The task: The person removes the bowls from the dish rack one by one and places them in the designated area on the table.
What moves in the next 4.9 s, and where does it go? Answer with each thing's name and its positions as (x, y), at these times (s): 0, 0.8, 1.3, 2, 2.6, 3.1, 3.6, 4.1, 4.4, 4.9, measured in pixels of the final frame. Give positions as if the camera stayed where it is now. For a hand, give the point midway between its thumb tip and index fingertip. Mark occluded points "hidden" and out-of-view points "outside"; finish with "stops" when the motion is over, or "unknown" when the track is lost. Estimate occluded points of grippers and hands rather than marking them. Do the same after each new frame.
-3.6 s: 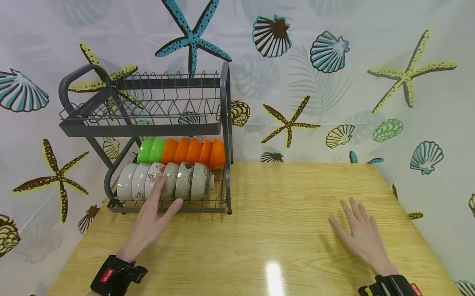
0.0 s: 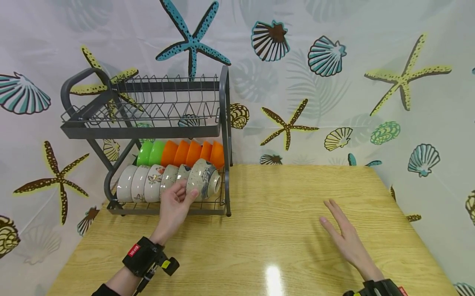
beige bowl with blue fish: (203, 180) (220, 191) (235, 206) (252, 224) (257, 231) (261, 232) (283, 214) (285, 196) (285, 188) (285, 188)
left hand: (202, 185) (215, 204) (232, 221) (244, 241) (246, 243) (250, 243) (245, 233) (243, 235) stops
right hand: (320, 205) (312, 201) (302, 208) (277, 224) (264, 249) (267, 251) (284, 229) (284, 210) (285, 203) (283, 201)

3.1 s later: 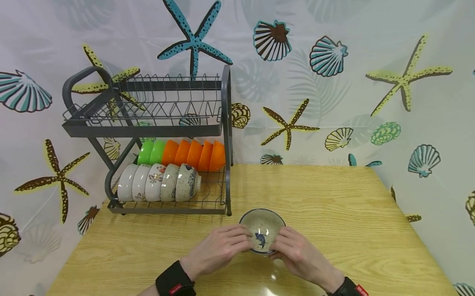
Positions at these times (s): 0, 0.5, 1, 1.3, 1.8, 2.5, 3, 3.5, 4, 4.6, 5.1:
beige bowl with blue fish: (262, 231) (284, 214) (286, 196) (286, 188) stops
left hand: (251, 242) (246, 232) (244, 234) (242, 234) (241, 232) (236, 226) (223, 212) (206, 198) (194, 189) (189, 185) (190, 180)
right hand: (267, 250) (285, 229) (285, 210) (285, 203) (283, 201) (293, 203) (302, 208) (304, 213) (306, 215) unknown

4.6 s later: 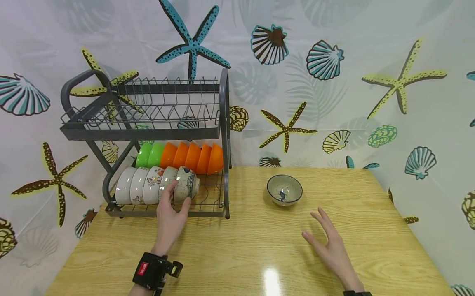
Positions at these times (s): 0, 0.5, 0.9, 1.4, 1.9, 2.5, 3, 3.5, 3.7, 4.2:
beige bowl with blue fish: (186, 185) (187, 184) (186, 184) (187, 184) (191, 184) (193, 186) (203, 194) (219, 203) (224, 208) (237, 217)
left hand: (187, 188) (188, 183) (187, 181) (190, 182) (193, 184) (193, 191) (202, 204) (221, 216) (226, 222) (236, 235)

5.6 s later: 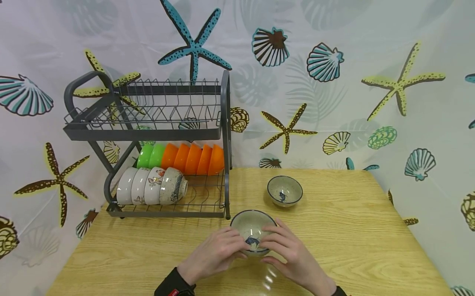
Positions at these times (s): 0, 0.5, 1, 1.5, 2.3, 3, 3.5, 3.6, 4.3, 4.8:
beige bowl with blue fish: (253, 232) (256, 233) (261, 232) (277, 215) (286, 189) stops
left hand: (250, 250) (251, 251) (254, 247) (244, 237) (245, 240) (245, 242) (246, 244) (245, 244) (246, 243) (241, 235)
right hand: (258, 249) (260, 252) (264, 251) (277, 232) (284, 205) (284, 199) (285, 199) (283, 198) (285, 200) (290, 202)

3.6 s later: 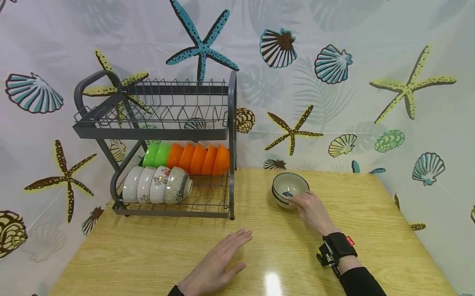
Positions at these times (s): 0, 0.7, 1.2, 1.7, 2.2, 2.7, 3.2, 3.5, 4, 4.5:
left hand: (250, 245) (251, 244) (245, 236) (230, 221) (206, 203) (194, 194) (184, 186) (181, 182) stops
right hand: (288, 200) (290, 202) (295, 204) (301, 208) (303, 214) (304, 219) stops

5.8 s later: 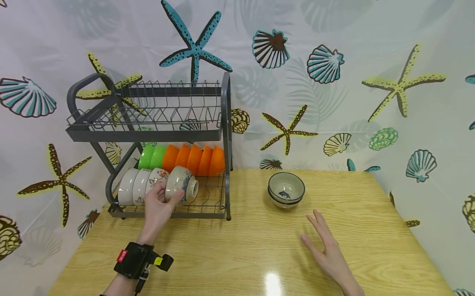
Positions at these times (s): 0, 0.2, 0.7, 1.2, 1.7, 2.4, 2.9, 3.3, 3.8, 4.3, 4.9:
beige bowl with blue fish: (182, 185) (183, 188) (188, 194) (200, 205) (212, 217) (231, 236) (242, 244) (247, 247) (253, 245) (262, 240) (275, 225)
left hand: (185, 186) (186, 190) (192, 200) (204, 214) (216, 228) (235, 252) (242, 261) (246, 265) (250, 263) (250, 242) (245, 239)
right hand: (301, 222) (300, 222) (301, 221) (297, 221) (285, 226) (267, 237) (259, 249) (255, 263) (257, 265) (264, 259) (277, 243)

